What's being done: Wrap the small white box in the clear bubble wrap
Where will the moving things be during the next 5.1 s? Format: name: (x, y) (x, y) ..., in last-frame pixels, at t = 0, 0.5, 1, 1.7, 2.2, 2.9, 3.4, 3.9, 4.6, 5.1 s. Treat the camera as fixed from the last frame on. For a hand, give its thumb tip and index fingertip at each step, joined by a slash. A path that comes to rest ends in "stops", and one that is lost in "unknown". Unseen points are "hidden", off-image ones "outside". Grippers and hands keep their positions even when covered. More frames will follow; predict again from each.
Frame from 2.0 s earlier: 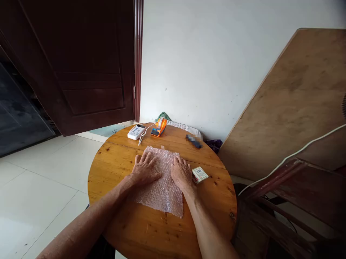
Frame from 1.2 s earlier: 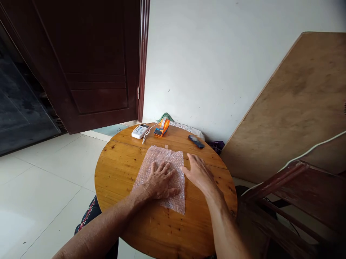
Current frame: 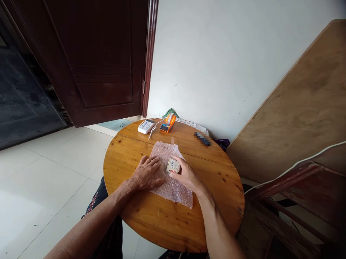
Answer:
clear bubble wrap sheet: (170, 173) (169, 170) (169, 169) (170, 166) (173, 161) (173, 161) (172, 158) (169, 159) (175, 157) (178, 161)
left hand: (164, 181)/(162, 163) (163, 182)/(162, 164) (163, 182)/(162, 164) (159, 184)/(161, 186) (164, 164)/(166, 164) (167, 166)/(166, 164) (166, 164)/(165, 163) (149, 163)/(148, 157) (164, 162)/(161, 164) (168, 169)/(167, 173)
right hand: (172, 173)/(170, 158) (171, 173)/(167, 161) (171, 174)/(168, 162) (169, 175)/(167, 163) (187, 163)/(178, 155) (178, 166)/(178, 166) (170, 169)/(167, 172) (166, 170)/(164, 168) (166, 170)/(163, 163) (186, 162)/(180, 154)

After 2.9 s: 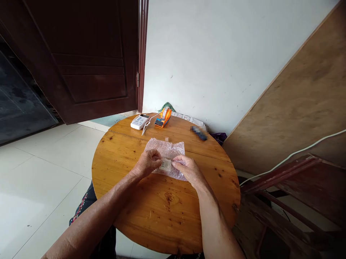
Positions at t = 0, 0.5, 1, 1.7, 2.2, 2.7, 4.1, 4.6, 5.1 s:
left hand: (160, 162)/(159, 161) (159, 160)/(159, 160) (142, 160)/(141, 153) (157, 158)/(154, 161) (161, 167)/(160, 170) (165, 167)/(166, 165) (168, 167)/(168, 157) (172, 166)/(168, 157) (164, 172)/(170, 156)
right hand: (172, 162)/(172, 162) (163, 166)/(160, 169) (159, 167)/(157, 165) (159, 167)/(156, 160) (180, 158)/(174, 150) (177, 164)/(190, 157) (169, 169)/(165, 153) (173, 163)/(173, 149) (176, 154)/(168, 149)

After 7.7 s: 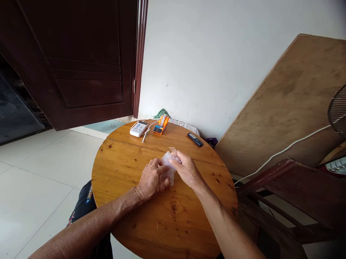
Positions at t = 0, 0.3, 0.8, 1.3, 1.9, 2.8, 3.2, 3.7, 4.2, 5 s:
clear bubble wrap sheet: (168, 167) (166, 172) (167, 182) (166, 170) stops
left hand: (167, 178)/(169, 171) (168, 176)/(162, 161) (161, 183)/(169, 171) (162, 165)/(160, 166) (168, 169)/(163, 152) (164, 168)/(164, 159) (163, 168)/(165, 160) (162, 167)/(167, 165) (163, 172)/(167, 172) (166, 171)/(166, 173)
right hand: (170, 159)/(170, 160) (170, 173)/(167, 174) (169, 185)/(162, 183) (166, 166)/(166, 153) (168, 160)/(168, 154) (171, 164)/(168, 166) (171, 171)/(166, 169) (170, 170)/(167, 171) (172, 169)/(164, 165) (172, 172)/(168, 175)

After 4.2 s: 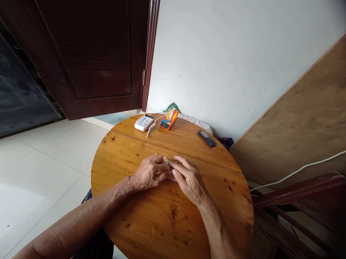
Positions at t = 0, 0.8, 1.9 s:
left hand: (165, 171)/(170, 171) (168, 171)/(169, 172) (153, 153)/(155, 153)
right hand: (175, 169)/(167, 163) (176, 172)/(170, 175) (180, 168)/(178, 165)

